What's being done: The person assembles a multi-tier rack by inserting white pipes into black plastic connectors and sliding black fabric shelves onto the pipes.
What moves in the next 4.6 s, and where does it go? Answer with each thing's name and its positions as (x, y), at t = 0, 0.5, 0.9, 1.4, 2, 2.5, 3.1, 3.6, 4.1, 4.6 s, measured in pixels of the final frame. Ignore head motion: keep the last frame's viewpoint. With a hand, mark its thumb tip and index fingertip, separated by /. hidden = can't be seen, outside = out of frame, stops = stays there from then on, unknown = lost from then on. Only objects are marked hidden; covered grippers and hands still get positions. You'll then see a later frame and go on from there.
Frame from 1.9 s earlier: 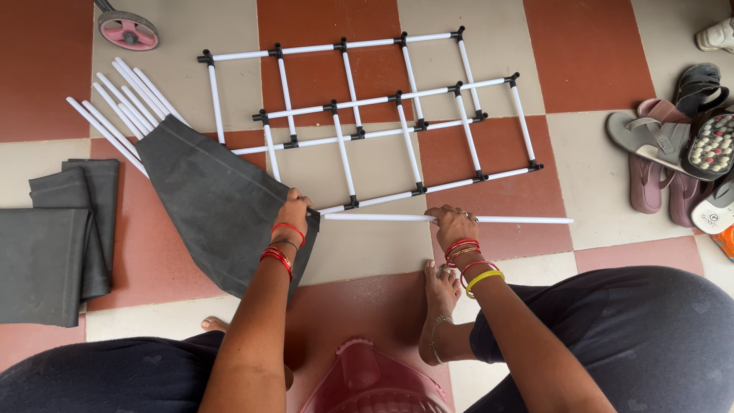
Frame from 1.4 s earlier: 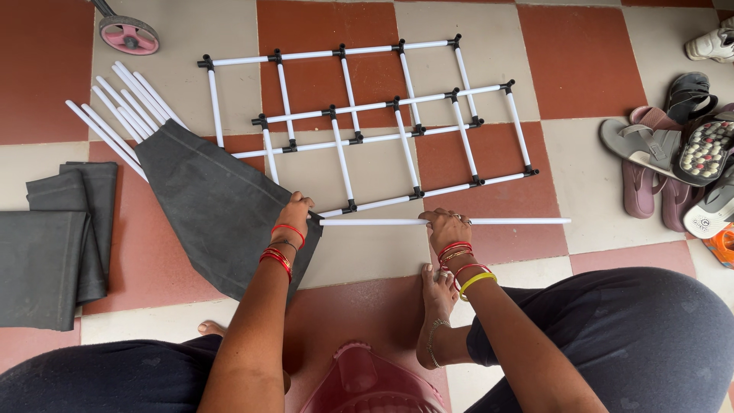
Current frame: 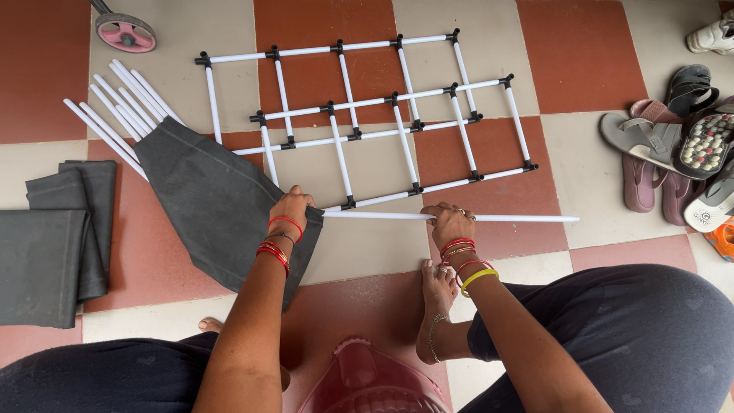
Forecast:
black fabric shelf: (221, 209) (223, 208) (224, 208) (222, 210) (246, 220) (234, 216) (255, 223) (263, 217) stops
long white pipe: (450, 217) (450, 220) (443, 227) (432, 214) (429, 166) (433, 153) (433, 140) (431, 140) (425, 142) (412, 148)
left hand: (300, 212)/(312, 208) (303, 211)/(312, 209) (303, 210)/(312, 209) (308, 208)/(305, 202) (284, 192)/(277, 182) (290, 193)/(281, 182) (302, 194)/(297, 184) (275, 193)/(271, 185) (270, 191)/(279, 179) (274, 192)/(282, 182)
right hand: (434, 219)/(425, 213) (428, 224)/(426, 217) (422, 230)/(421, 225) (412, 215)/(412, 211) (403, 172)/(401, 167) (399, 167)/(398, 161) (399, 158)/(394, 155) (398, 157)/(397, 149) (386, 162)/(387, 155) (362, 165)/(361, 158)

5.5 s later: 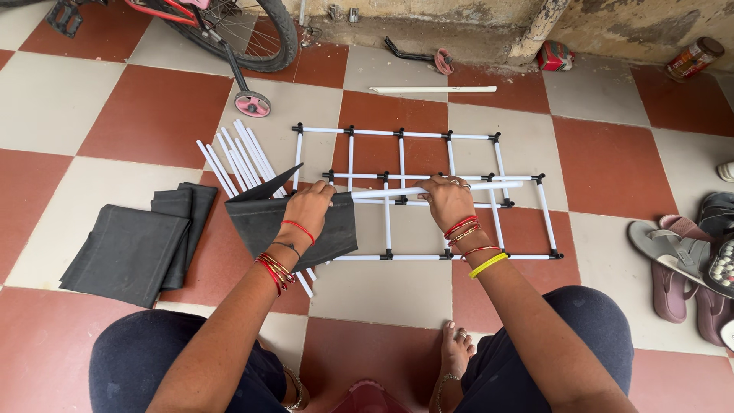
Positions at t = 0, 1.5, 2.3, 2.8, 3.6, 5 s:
black fabric shelf: (287, 226) (305, 221) (271, 206) (254, 201) (251, 219) (330, 173)
long white pipe: (407, 192) (412, 187) (368, 196) (288, 197) (262, 201) (348, 159)
left hand: (322, 204)/(329, 195) (336, 220)/(345, 206) (342, 199)/(349, 190) (333, 199)/(345, 190) (331, 209)/(345, 198) (365, 220)/(380, 207)
right hand: (423, 195)/(418, 188) (422, 183)/(406, 180) (403, 202)/(392, 189) (408, 187)/(414, 171) (403, 181)/(397, 196) (398, 240)/(392, 235)

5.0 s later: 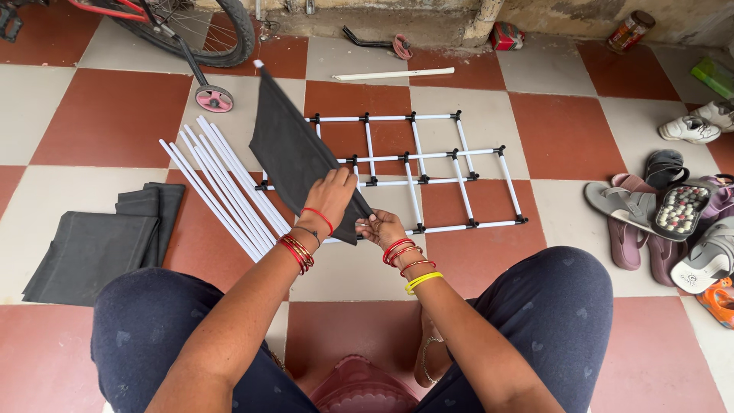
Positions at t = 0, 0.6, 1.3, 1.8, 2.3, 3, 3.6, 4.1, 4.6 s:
black fabric shelf: (298, 155) (328, 183) (332, 169) (324, 175) stops
long white pipe: (315, 140) (366, 173) (367, 160) (360, 166) stops
long white pipe: hidden hidden hidden hidden hidden (255, 192) (266, 211) (279, 232) (313, 235)
left hand: (337, 196)/(350, 182) (314, 246)/(310, 245) (294, 263)/(290, 262) (295, 265)/(288, 271) (303, 266)/(292, 270) (314, 256)/(313, 257) (281, 230)/(282, 223) (257, 223)/(261, 230) (298, 227)/(299, 231)
right hand: (371, 216)/(365, 213) (387, 230)/(385, 229) (377, 240)/(389, 221) (309, 268)/(309, 256) (310, 271)/(307, 266) (317, 254)/(312, 246) (346, 242)/(340, 246) (403, 231)/(393, 234) (370, 241)/(368, 235)

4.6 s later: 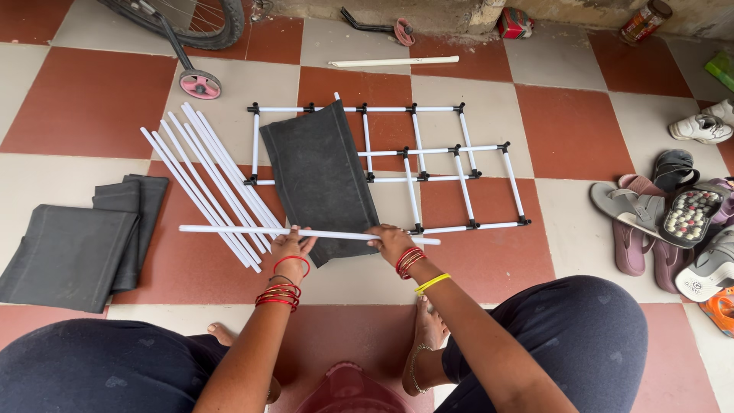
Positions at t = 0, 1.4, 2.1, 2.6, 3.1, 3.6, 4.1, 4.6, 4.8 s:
black fabric shelf: (320, 181) (316, 175) (306, 162) (309, 168) (307, 171) (307, 168) (304, 173) (303, 169) (301, 167)
long white pipe: (358, 172) (358, 172) (330, 133) (323, 144) (334, 160) stops
long white pipe: (310, 234) (355, 204) (370, 150) (356, 165) (402, 195) (415, 222) (419, 244) (457, 230) (482, 227)
left hand: (294, 226)/(295, 229) (317, 253)/(302, 254) (304, 242)/(299, 237) (328, 232)/(327, 233) (328, 223)/(309, 204) (321, 209)/(326, 215) (316, 205)/(331, 215) (339, 209)/(344, 207) (337, 222)/(343, 198)
right hand: (370, 241)/(367, 234) (378, 241)/(383, 221) (381, 193)/(381, 178) (376, 183)/(376, 175) (407, 202)/(402, 192) (427, 227)/(420, 223) (385, 239)/(385, 232) (407, 219)/(403, 213) (423, 217)/(420, 212)

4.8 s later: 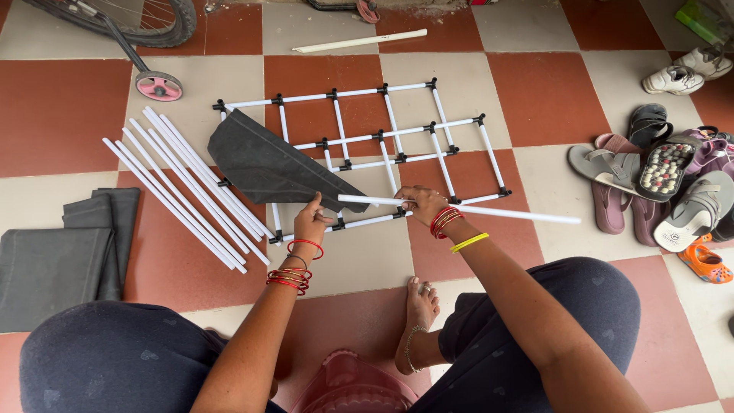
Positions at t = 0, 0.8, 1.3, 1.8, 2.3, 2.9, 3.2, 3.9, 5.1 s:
black fabric shelf: (275, 165) (279, 163) (281, 164) (274, 166) (280, 169) (293, 186) (296, 183) (303, 184) (289, 202)
long white pipe: (300, 155) (300, 155) (300, 155) (300, 155) (303, 160) (324, 187) (316, 189) (317, 189) (313, 203)
long white pipe: (459, 209) (464, 208) (469, 215) (481, 210) (487, 208) (481, 192) (476, 188) (467, 172) (462, 167)
left hand: (317, 218)/(320, 193) (324, 204)/(327, 199) (331, 216)/(327, 206) (346, 223)/(342, 219) (351, 220)/(346, 213) (324, 220)/(318, 198) (278, 215)/(271, 184) (281, 214)/(277, 200) (339, 226)/(331, 218)
right hand: (401, 204)/(398, 200) (404, 209)/(400, 205) (391, 212)/(390, 212) (379, 214)/(382, 216) (366, 226)/(363, 204) (357, 227)/(360, 217) (366, 211)/(370, 200) (376, 204)/(375, 192) (345, 220)/(346, 207)

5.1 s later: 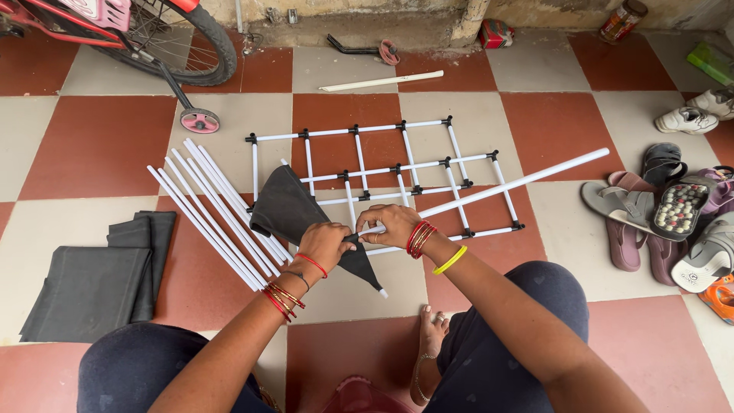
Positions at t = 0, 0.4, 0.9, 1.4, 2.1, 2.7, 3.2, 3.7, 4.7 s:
black fabric shelf: (307, 224) (307, 216) (307, 212) (291, 209) (304, 210) (332, 227) (316, 217) (289, 234) (246, 243)
long white pipe: (330, 226) (328, 228) (332, 213) (324, 216) (325, 217) (337, 235) (307, 228) (283, 236) (241, 250)
long white pipe: (476, 196) (467, 210) (469, 196) (441, 178) (466, 221) (462, 195) (442, 187) (431, 194) (388, 185)
left hand: (354, 249)/(347, 241) (349, 232)/(344, 228) (353, 230)/(349, 223) (324, 216)/(325, 210) (350, 225)/(349, 218) (263, 214)/(276, 205) (222, 198)/(236, 184) (237, 233)/(250, 224) (296, 212)/(296, 207)
right hand: (360, 243)/(361, 231) (377, 232)/(369, 222) (360, 213)/(355, 204) (374, 204)/(378, 197) (348, 229)/(348, 205) (365, 216)/(373, 205) (370, 193)/(378, 185) (355, 212)/(361, 202) (378, 196)/(376, 186)

